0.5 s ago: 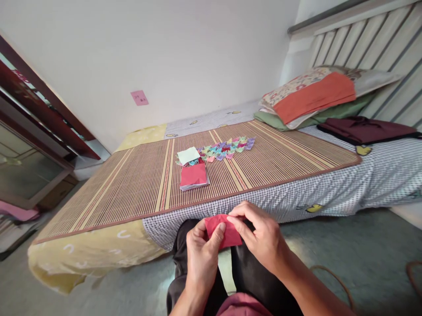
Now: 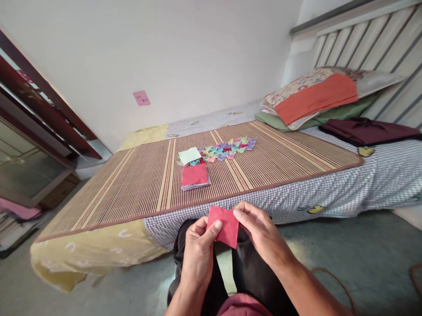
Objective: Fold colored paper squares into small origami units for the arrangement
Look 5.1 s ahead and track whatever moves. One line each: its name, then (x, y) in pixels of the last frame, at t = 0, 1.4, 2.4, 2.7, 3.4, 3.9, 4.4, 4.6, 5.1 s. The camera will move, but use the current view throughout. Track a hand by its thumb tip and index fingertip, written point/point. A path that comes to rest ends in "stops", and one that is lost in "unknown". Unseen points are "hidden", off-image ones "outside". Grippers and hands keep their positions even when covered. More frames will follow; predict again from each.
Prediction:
left hand: (222, 220)/(221, 227) (216, 218)/(207, 206) (224, 227)/(226, 220) (218, 220)/(222, 218) (219, 227)/(222, 219) (224, 222)/(223, 229) (226, 222)/(224, 236) (228, 223)/(226, 236) (228, 224)/(218, 237)
right hand: (233, 208)/(239, 223) (231, 210)/(237, 225) (230, 211)/(240, 224) (230, 214)/(232, 218) (231, 219)/(230, 221) (231, 215)/(235, 226) (232, 219)/(236, 227) (230, 220)/(234, 229) (228, 219)/(237, 232)

